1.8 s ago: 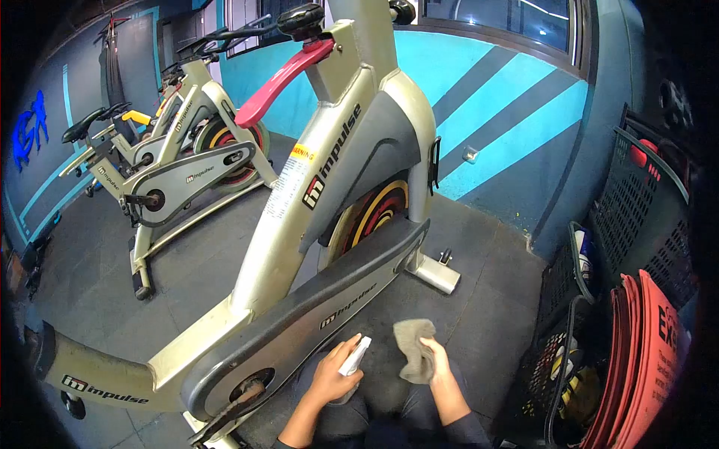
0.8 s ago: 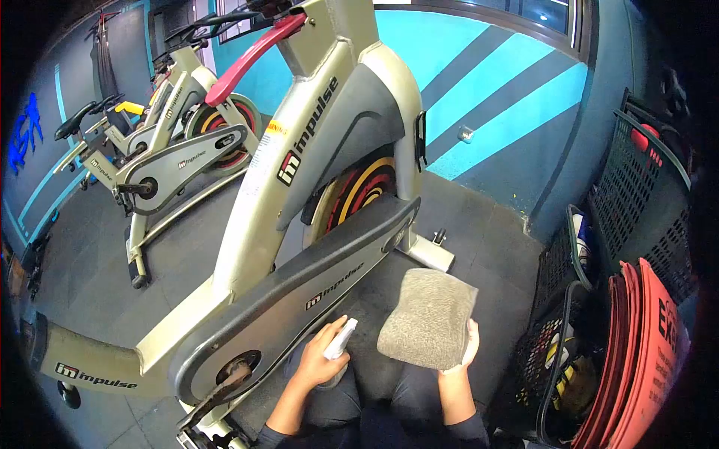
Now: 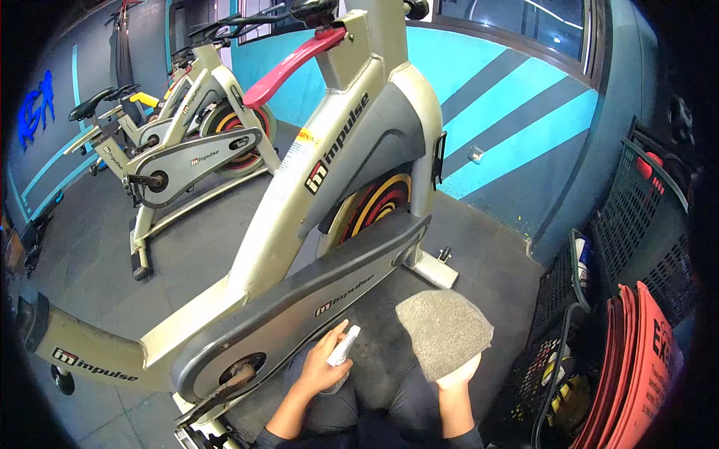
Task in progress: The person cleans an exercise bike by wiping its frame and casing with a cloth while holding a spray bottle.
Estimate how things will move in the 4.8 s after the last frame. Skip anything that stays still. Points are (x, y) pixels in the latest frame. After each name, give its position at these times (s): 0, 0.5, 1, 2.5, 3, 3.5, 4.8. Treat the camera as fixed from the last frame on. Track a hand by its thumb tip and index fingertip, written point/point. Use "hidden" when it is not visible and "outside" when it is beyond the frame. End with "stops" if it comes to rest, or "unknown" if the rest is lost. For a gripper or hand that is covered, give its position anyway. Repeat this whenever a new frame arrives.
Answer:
clear spray bottle with white trigger: (339, 358) (348, 328) (343, 334) (336, 349) (349, 335) (338, 349) (348, 335)
grey-beige cleaning cloth: (444, 332) (443, 345) (435, 334) (386, 225) (277, 298) (361, 240) (253, 313)
left hand: (348, 362)/(345, 320) (360, 327)/(336, 275) (349, 334)/(334, 284) (345, 354)/(340, 317) (351, 357)/(342, 328) (347, 358)/(343, 319) (350, 351)/(342, 320)
right hand: (480, 331)/(454, 312) (485, 340)/(458, 320) (493, 337)/(457, 313) (374, 239)/(373, 219) (277, 338)/(263, 309) (355, 261)/(355, 238) (270, 337)/(246, 313)

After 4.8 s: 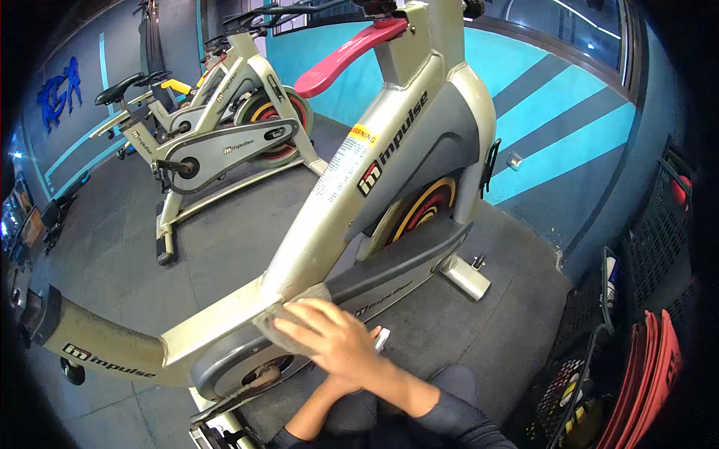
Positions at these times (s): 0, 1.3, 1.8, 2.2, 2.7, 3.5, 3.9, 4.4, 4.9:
clear spray bottle with white trigger: (380, 341) (372, 360) (373, 357) (381, 346) (372, 357) (379, 344) (372, 358) stops
grey-beige cleaning cloth: (288, 318) (343, 287) (425, 238) (274, 325) (353, 271) (268, 325) (372, 262) (268, 331) (382, 260)
right hand: (304, 343)/(280, 319) (340, 317)/(335, 286) (424, 244)/(423, 234) (280, 359)/(267, 338) (359, 289)/(356, 271) (282, 353)/(267, 329) (380, 271)/(378, 258) (276, 362)/(261, 332) (388, 282)/(384, 259)

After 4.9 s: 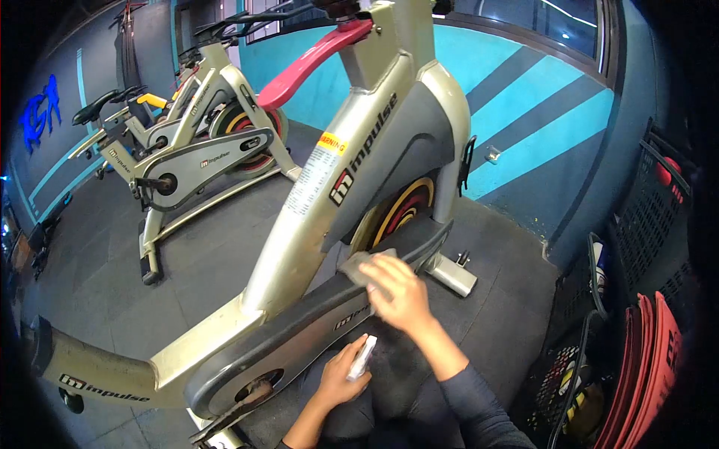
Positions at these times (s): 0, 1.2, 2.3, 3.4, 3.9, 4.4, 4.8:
grey-beige cleaning cloth: (362, 267) (410, 224) (416, 224) (431, 229) (407, 251) (421, 232) (380, 261)
right hand: (370, 289)/(364, 267) (406, 228)/(411, 225) (415, 227)/(422, 223) (431, 233)/(435, 221) (411, 259)/(414, 245) (420, 239)/(426, 229) (382, 282)/(387, 259)

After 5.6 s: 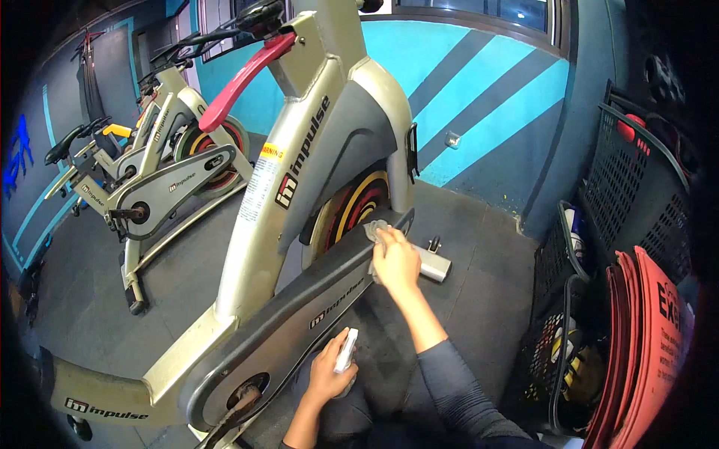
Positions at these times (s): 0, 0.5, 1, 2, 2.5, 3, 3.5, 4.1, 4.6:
grey-beige cleaning cloth: (376, 237) (376, 333) (394, 364) (407, 340) (369, 244) (390, 231) (378, 304) (362, 282) (365, 276)
right hand: (378, 244)/(380, 230) (385, 317)/(378, 311) (401, 356)/(393, 354) (432, 327)/(414, 320) (367, 268)/(366, 238) (394, 242)/(395, 218) (386, 303)/(385, 284) (357, 300)/(361, 277) (363, 293)/(367, 271)

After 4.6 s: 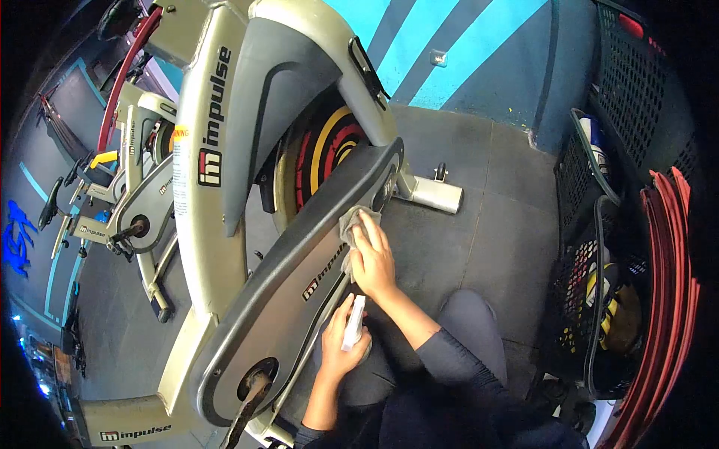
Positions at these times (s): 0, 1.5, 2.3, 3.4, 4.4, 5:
grey-beige cleaning cloth: (354, 229) (356, 242) (360, 251) (339, 247) (352, 238) (347, 245)
right hand: (356, 249)/(354, 223) (355, 261)/(360, 231) (360, 270)/(363, 241) (346, 273)/(342, 242) (353, 255)/(356, 223) (350, 266)/(352, 234)

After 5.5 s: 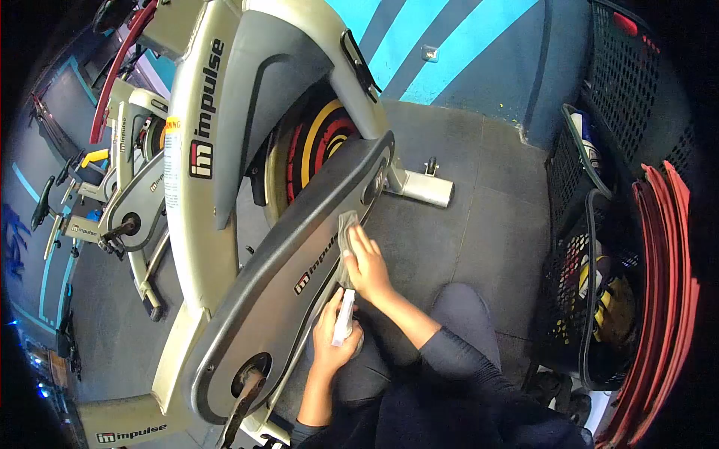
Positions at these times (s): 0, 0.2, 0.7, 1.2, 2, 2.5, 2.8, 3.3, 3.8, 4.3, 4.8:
clear spray bottle with white trigger: (344, 327) (343, 326) (346, 324) (337, 335) (300, 446) outside outside outside outside outside outside
grey-beige cleaning cloth: (347, 238) (347, 234) (355, 234) (376, 290) (260, 431) outside outside hidden hidden hidden hidden
exercise bike pedal and crank arm: (238, 414) (238, 414) (238, 414) (238, 414) (238, 414) (250, 414) (252, 414) (249, 421) (250, 426) (259, 416) (268, 400)
left hand: (355, 327)/(338, 289) (356, 326)/(338, 288) (358, 323)/(342, 286) (349, 331)/(330, 292) outside outside/(257, 448) outside/(262, 436) outside/(279, 442) outside outside/(284, 447) outside/(302, 441)
right hand: (348, 255)/(352, 226) (348, 248)/(351, 217) (357, 248)/(359, 221) (379, 284)/(379, 257) outside/(273, 436) outside outside outside outside outside outside

